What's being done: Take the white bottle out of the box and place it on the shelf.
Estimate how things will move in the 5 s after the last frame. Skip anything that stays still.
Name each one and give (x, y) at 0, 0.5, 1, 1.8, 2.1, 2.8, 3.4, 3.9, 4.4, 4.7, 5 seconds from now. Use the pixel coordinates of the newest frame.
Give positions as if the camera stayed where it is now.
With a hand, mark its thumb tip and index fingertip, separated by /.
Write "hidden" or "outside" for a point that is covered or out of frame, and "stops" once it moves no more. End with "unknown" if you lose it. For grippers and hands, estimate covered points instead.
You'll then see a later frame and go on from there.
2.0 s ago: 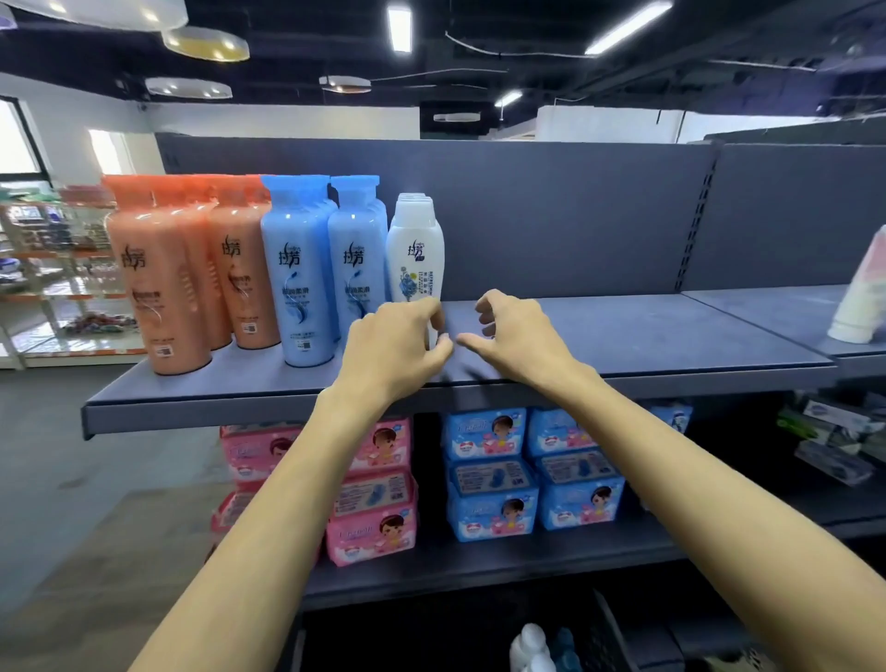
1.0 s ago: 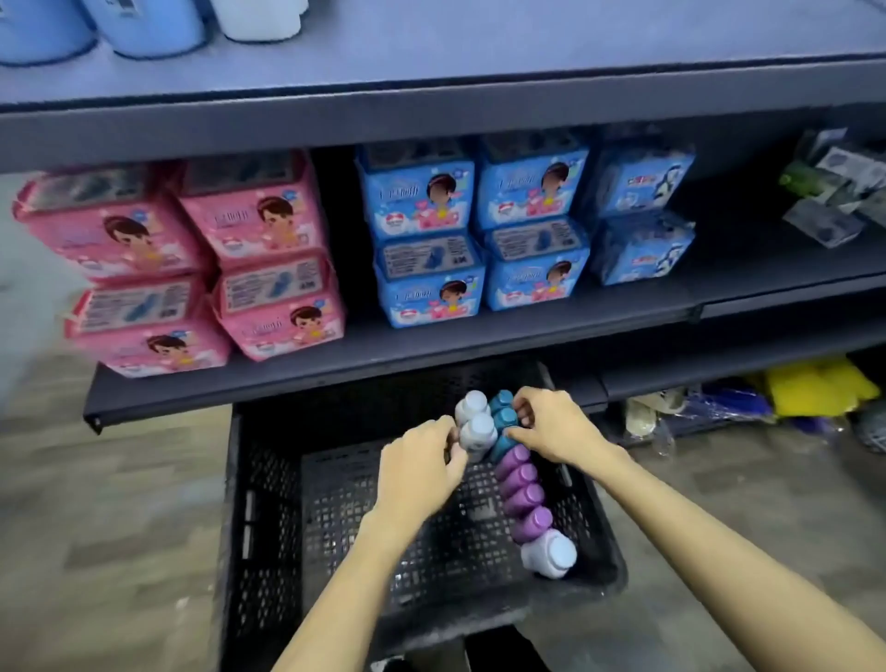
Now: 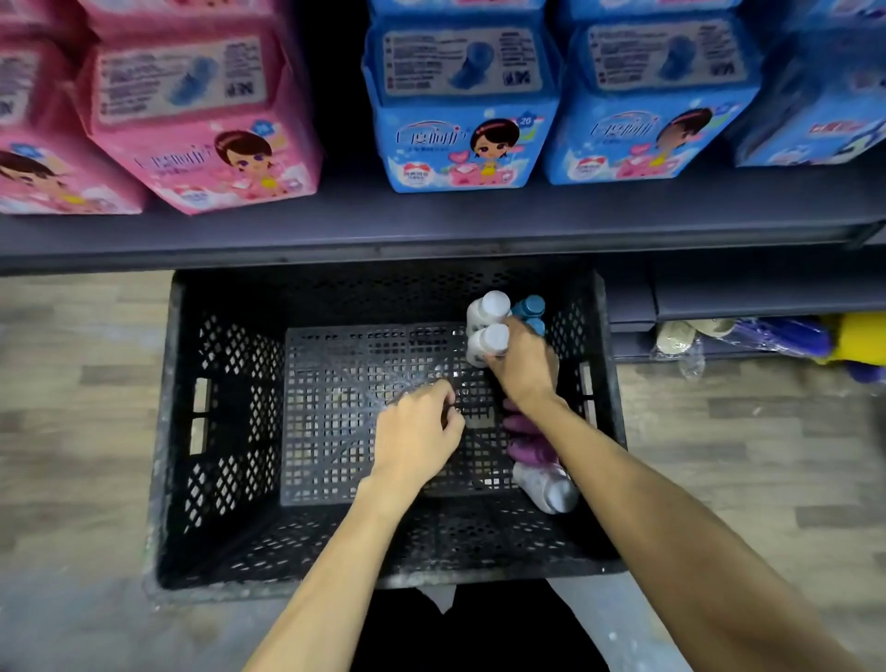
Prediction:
white shampoo bottle: (486, 345) (486, 351) (460, 310) hidden hidden hidden hidden hidden hidden hidden hidden
left hand: (451, 407)/(450, 403) (453, 414)/(452, 411) (420, 359)/(417, 352) unknown
right hand: (488, 354)/(499, 327) (482, 358)/(494, 331) (460, 301)/(491, 255) unknown

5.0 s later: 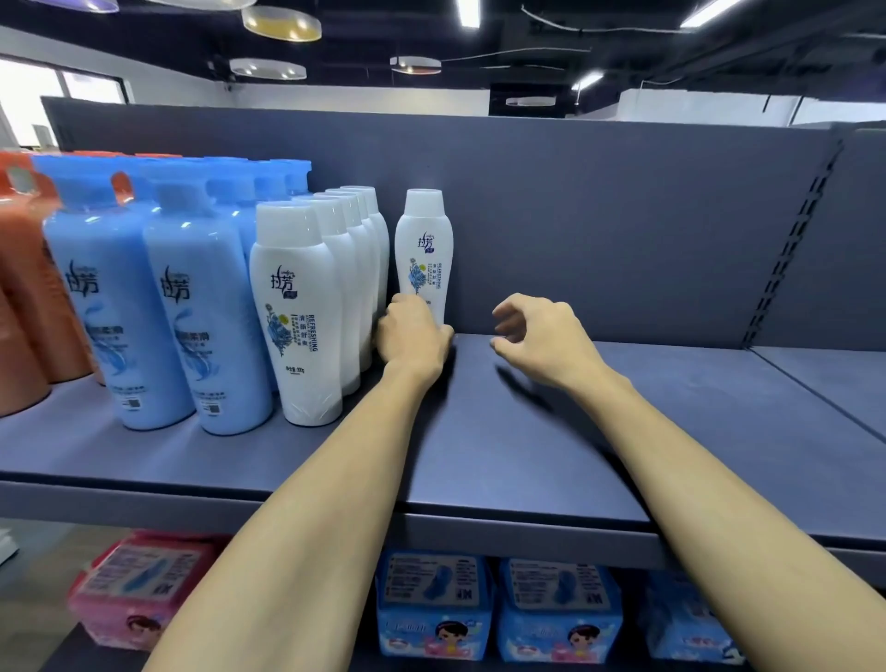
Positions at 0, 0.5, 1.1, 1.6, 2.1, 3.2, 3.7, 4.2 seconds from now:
white shampoo bottle: (422, 263) (429, 259) (424, 258) (405, 251) stops
left hand: (435, 329)/(406, 314) (446, 331)/(405, 307) (439, 318)/(400, 306) (432, 336)/(413, 317) (415, 366)/(403, 359) outside outside outside
right hand: (499, 342)/(496, 318) (486, 344)/(480, 323) (497, 350)/(491, 332) (496, 347)/(497, 322) (488, 384)/(496, 351) outside outside outside

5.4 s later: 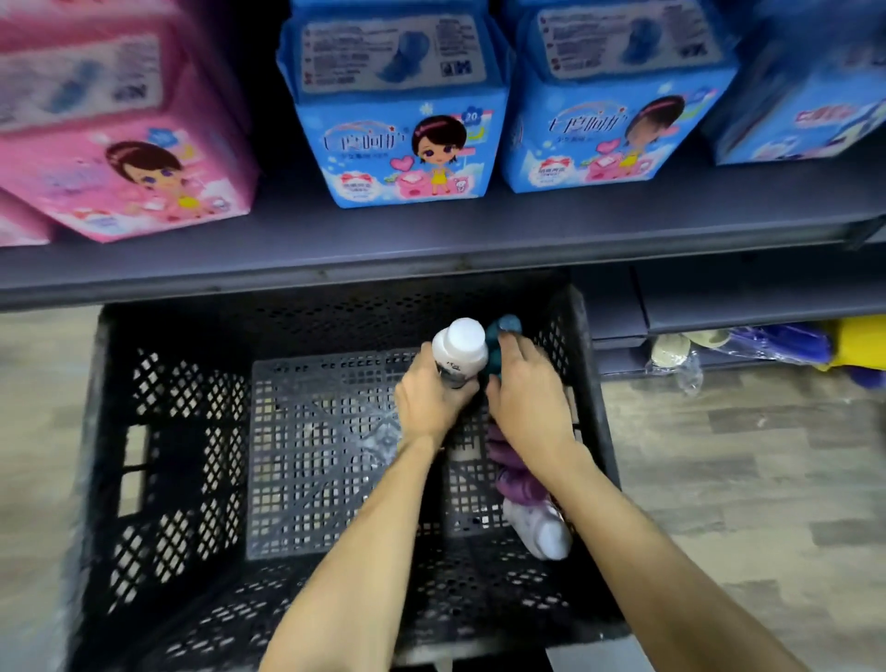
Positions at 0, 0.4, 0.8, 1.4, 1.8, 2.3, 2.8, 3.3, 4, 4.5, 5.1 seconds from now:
white shampoo bottle: (458, 353) (442, 354) (364, 175) hidden hidden hidden hidden hidden hidden hidden hidden
left hand: (477, 383)/(442, 346) (465, 397)/(425, 342) (427, 310)/(353, 183) unknown
right hand: (501, 380)/(504, 330) (506, 376)/(500, 316) (481, 254)/(491, 179) unknown

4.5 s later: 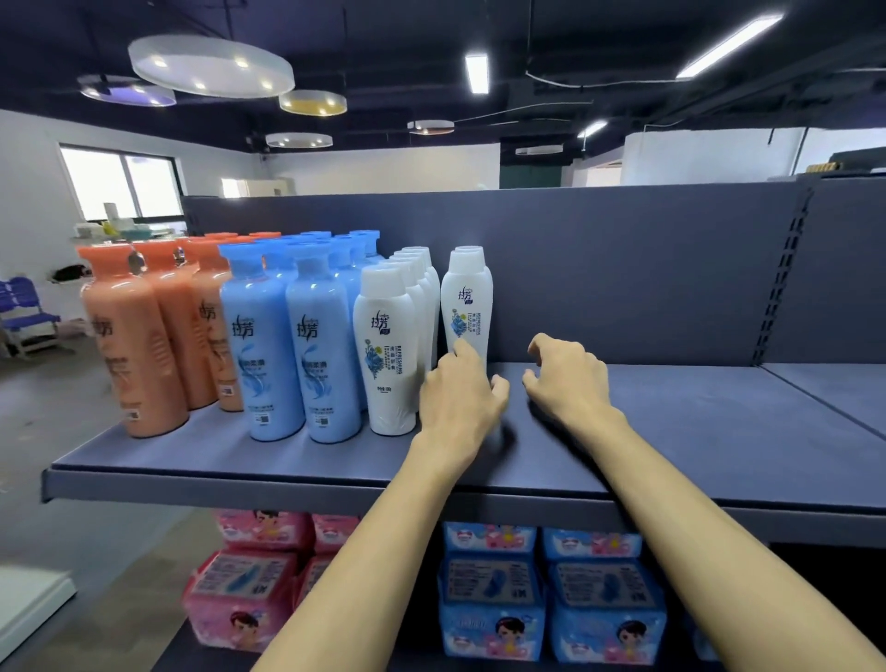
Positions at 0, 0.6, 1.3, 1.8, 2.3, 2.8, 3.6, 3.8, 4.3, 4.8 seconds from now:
white shampoo bottle: hidden hidden outside outside outside outside (505, 660) (491, 586) (504, 376) (505, 373)
left hand: (492, 371)/(467, 365) (561, 549)/(539, 554) outside outside outside outside (477, 633)/(481, 619) (462, 532)/(461, 523) (438, 404)/(438, 399) (474, 381)/(463, 384)
right hand: (534, 368)/(536, 355) (588, 546)/(596, 510) outside outside outside outside (517, 603)/(554, 599) (501, 513)/(544, 513) (494, 286)/(526, 297) (489, 303)/(520, 318)

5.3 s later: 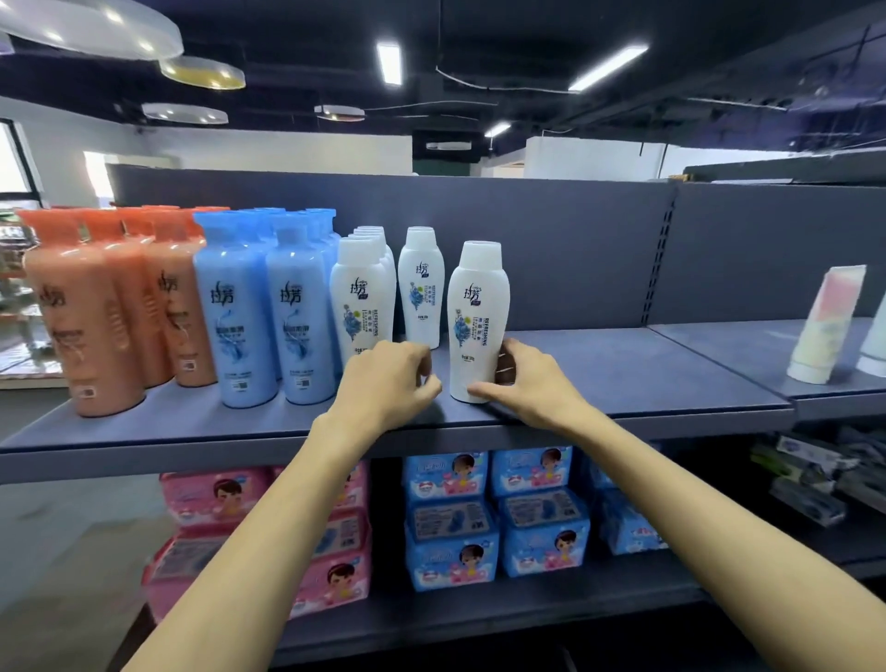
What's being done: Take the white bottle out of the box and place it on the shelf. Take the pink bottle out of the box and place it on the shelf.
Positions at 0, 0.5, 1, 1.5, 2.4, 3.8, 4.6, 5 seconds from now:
white shampoo bottle: (476, 323) (449, 308) (427, 297) (426, 295) stops
left hand: (431, 373)/(423, 376) (430, 367)/(417, 367) (430, 365)/(420, 365) (434, 364)/(424, 367) (459, 398)/(448, 379) outside outside outside
right hand: (471, 389)/(484, 356) (454, 370)/(464, 341) (435, 354)/(443, 333) (434, 357)/(448, 330) (492, 399)/(497, 361) outside outside outside

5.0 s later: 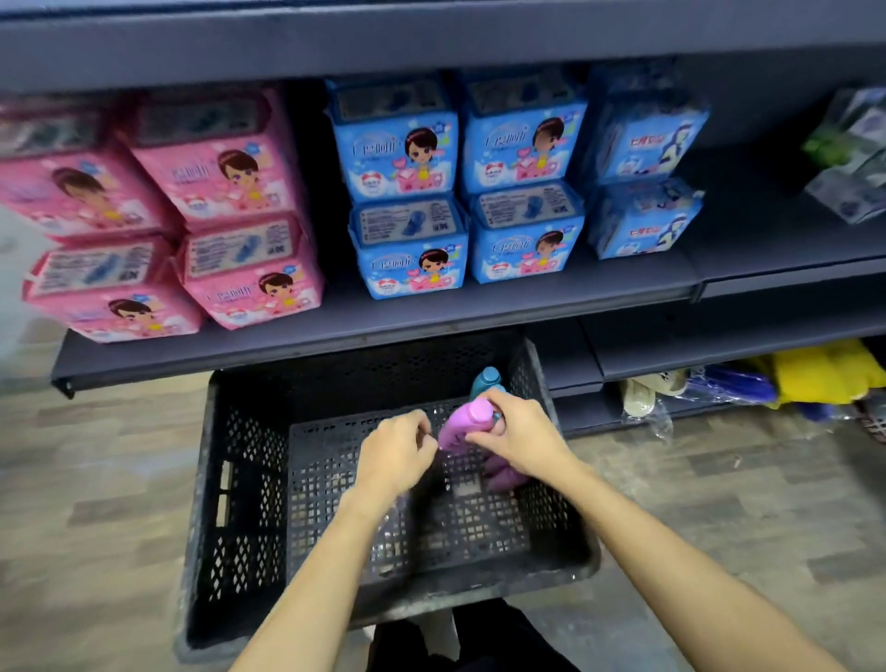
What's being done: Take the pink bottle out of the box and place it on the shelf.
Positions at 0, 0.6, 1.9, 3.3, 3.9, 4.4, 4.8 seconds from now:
pink bottle: (465, 425) (460, 127) outside outside outside outside outside
left hand: (427, 439)/(427, 436) (406, 196)/(402, 201) outside outside outside outside outside
right hand: (470, 440)/(477, 414) (462, 128)/(483, 74) outside outside outside outside outside

